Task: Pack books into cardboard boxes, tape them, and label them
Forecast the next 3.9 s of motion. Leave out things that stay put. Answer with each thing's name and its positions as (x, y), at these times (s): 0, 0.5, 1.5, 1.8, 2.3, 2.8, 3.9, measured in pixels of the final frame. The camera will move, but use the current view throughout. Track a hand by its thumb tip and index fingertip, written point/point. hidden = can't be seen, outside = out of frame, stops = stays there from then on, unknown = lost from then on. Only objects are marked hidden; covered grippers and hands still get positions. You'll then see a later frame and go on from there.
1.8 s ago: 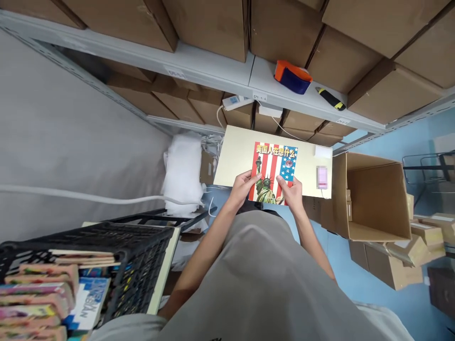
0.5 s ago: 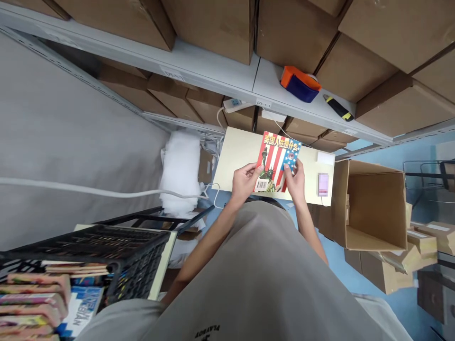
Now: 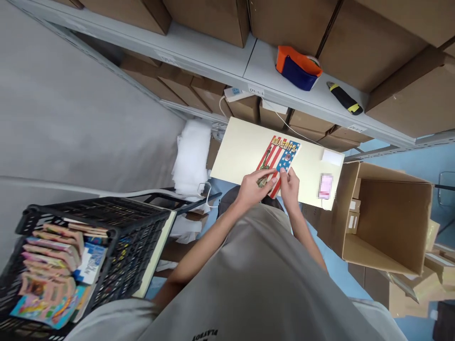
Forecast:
book with American flag cover: (277, 164) (265, 165) (236, 151) (230, 142) (242, 151) (241, 157) (254, 152)
left hand: (275, 176)/(274, 169) (251, 161)/(252, 166) (219, 147)/(231, 151) (217, 143)/(228, 147) (232, 148)/(235, 141) (230, 155)/(233, 152) (226, 150)/(232, 152)
right hand: (280, 166)/(274, 166) (280, 164)/(273, 161) (239, 154)/(248, 153) (240, 150)/(256, 146) (242, 149)/(245, 150) (253, 162)/(254, 156) (272, 157)/(263, 171)

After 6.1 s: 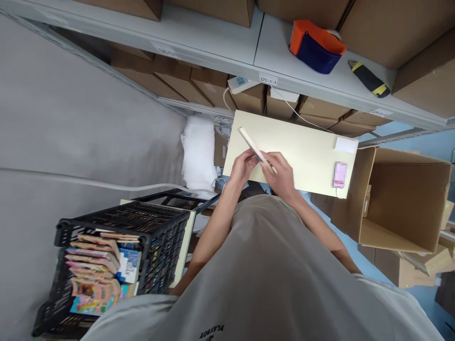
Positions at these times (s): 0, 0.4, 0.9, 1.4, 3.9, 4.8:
book with American flag cover: (257, 152) (258, 158) (248, 141) (243, 132) (236, 134) (236, 134)
left hand: (256, 154)/(262, 158) (242, 155)/(238, 156) (235, 145)/(237, 141) (237, 147)/(240, 142) (196, 176)/(200, 176) (189, 172)/(192, 176)
right hand: (261, 162)/(255, 153) (274, 157)/(272, 154) (256, 142)/(258, 144) (254, 140)/(259, 138) (195, 174)/(195, 171) (193, 175)/(193, 174)

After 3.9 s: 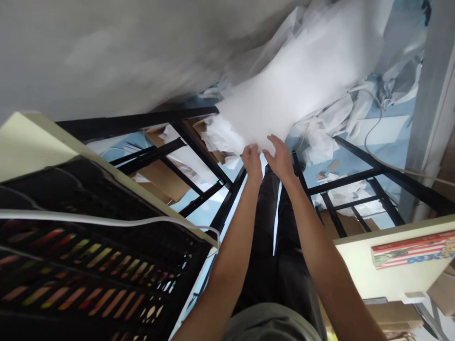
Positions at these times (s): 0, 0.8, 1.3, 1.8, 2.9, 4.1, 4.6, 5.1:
white foam wrapping sheet: (259, 112) (253, 111) (254, 117) (260, 113) (269, 114) (275, 109) (306, 146) (418, 313)
left hand: (255, 143)/(259, 147) (258, 136)/(253, 142) (250, 135)/(257, 140) unknown
right hand: (263, 148)/(264, 138) (257, 145)/(257, 139) (266, 140)/(263, 143) (271, 137)/(270, 137) (281, 146)/(274, 142) (275, 138)/(274, 143) (336, 191)/(323, 189) (412, 323)/(393, 305)

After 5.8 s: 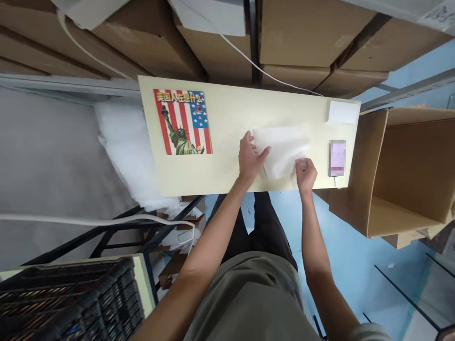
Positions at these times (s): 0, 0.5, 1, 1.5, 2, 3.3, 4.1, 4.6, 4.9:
book with American flag cover: (183, 122) (183, 122) (183, 122) (183, 122) (183, 122) (181, 122) (231, 134) (253, 137) (251, 136)
white foam wrapping sheet: (282, 151) (284, 149) (259, 151) (250, 143) (256, 138) (285, 141) (285, 141) (285, 141) (281, 142)
left hand: (272, 147)/(255, 133) (281, 155)/(282, 149) (235, 153)/(234, 157) (216, 147)/(209, 158) (215, 144)/(213, 148) (177, 143)/(163, 131) (212, 137)/(218, 141) (230, 142)/(231, 139) (225, 136)/(223, 137)
right hand: (298, 158)/(299, 161) (300, 164)/(297, 164) (246, 174)/(245, 170) (269, 160)/(277, 145) (300, 145)/(304, 134) (208, 139)/(212, 126) (248, 144)/(254, 139) (267, 141)/(268, 138) (262, 147)/(266, 136)

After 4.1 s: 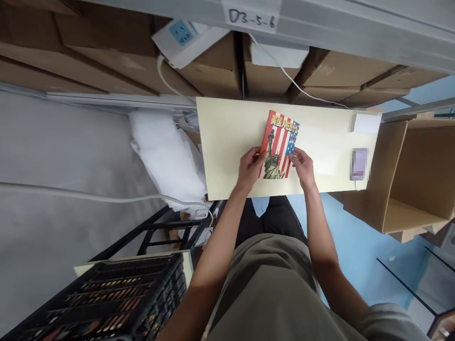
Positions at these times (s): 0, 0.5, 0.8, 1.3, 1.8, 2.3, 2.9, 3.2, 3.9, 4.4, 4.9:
book with American flag cover: (279, 146) (286, 146) (285, 145) (284, 145) (266, 155) (276, 151) (293, 145) (301, 136) (299, 142) (298, 142) (285, 148)
white foam wrapping sheet: (307, 147) (307, 147) (303, 146) (303, 146) (284, 143) (282, 145) (291, 141) (296, 137) (295, 142) (295, 142) (284, 147)
left hand: (267, 150)/(267, 152) (267, 150)/(267, 147) (261, 144)/(260, 145) (262, 144)/(263, 145) (250, 162)/(251, 163) (271, 158)/(273, 155) (293, 151)/(293, 141) (315, 143)/(310, 133) (294, 147)/(291, 152) (293, 149)/(289, 151) (277, 154)/(274, 156)
right hand: (289, 154)/(289, 148) (298, 149)/(297, 145) (294, 154)/(296, 144) (294, 152)/(296, 143) (284, 154)/(280, 146) (284, 154)/(281, 141) (299, 169)/(299, 146) (315, 151)/(310, 144) (317, 145)/(311, 140) (319, 143)/(317, 144) (298, 152)/(296, 154)

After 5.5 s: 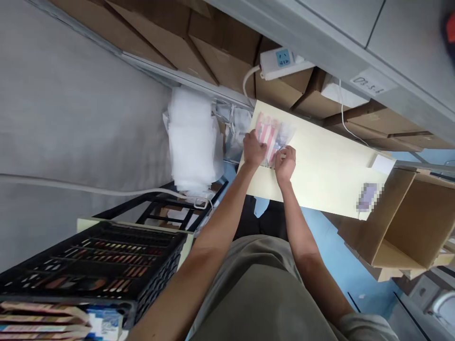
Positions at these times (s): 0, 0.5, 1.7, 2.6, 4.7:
flattened cardboard box with white label: hidden hidden outside outside (344, 200)
left hand: (263, 146)/(259, 134) (258, 162)/(259, 156) outside outside unknown
right hand: (280, 152)/(278, 151) (281, 164)/(281, 158) outside outside (357, 213)/(356, 205)

